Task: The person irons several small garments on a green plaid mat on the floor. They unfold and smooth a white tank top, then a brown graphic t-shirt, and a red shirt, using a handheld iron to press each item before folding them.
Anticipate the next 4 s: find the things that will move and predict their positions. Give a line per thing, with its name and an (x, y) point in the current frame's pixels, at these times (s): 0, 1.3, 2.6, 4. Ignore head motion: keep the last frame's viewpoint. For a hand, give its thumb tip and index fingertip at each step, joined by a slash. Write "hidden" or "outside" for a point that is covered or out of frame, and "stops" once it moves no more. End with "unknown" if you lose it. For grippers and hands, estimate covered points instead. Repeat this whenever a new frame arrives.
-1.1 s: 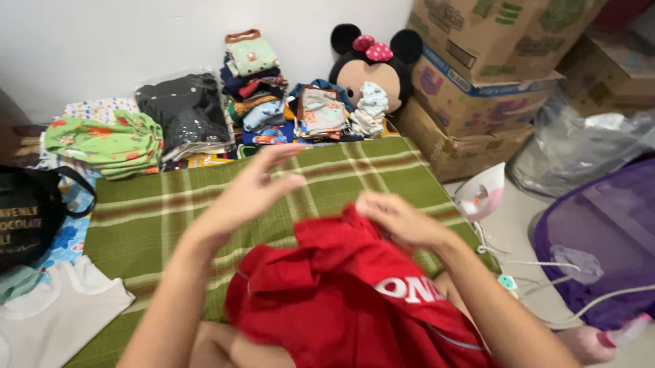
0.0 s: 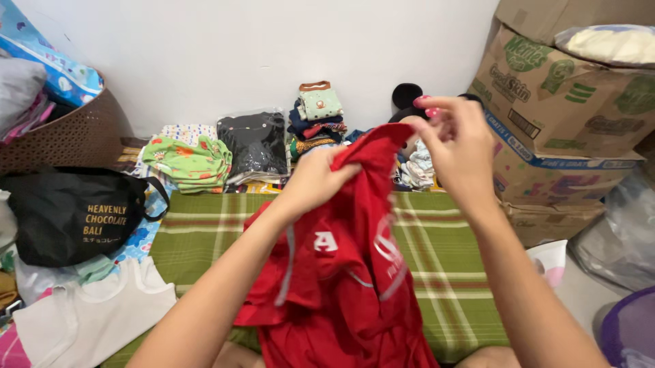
red Honda shirt: (343, 261) (336, 258) (366, 270) (328, 228)
left hand: (361, 172)/(362, 160) (324, 152)/(328, 150) (364, 155)/(368, 162) (193, 120)/(202, 122)
right hand: (415, 130)/(414, 125) (477, 146)/(484, 120) (306, 215)/(292, 215) (517, 152)/(544, 141)

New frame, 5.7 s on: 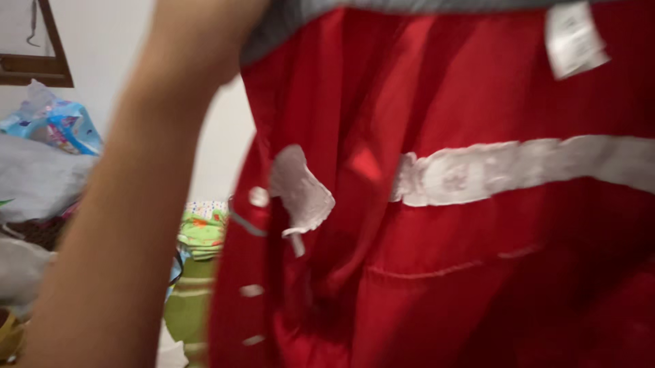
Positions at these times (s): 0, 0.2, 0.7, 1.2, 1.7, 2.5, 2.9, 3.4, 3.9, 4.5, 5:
red Honda shirt: (430, 194) (400, 203) outside outside outside stops
pink spray bottle: hidden hidden hidden (449, 350) outside outside outside outside outside hidden hidden
white and pink iron: (513, 316) (513, 316) (513, 316) (513, 316) (513, 316) (513, 316) (513, 316) (513, 316) (513, 316) (517, 312) (349, 294)
right hand: (553, 35)/(543, 52) (563, 61)/(554, 78) (400, 291)/(404, 298) (359, 325)/(370, 302) outside (411, 344)/(396, 341) (410, 331)/(401, 324) outside outside (524, 315)/(539, 323) (341, 303)/(349, 286)

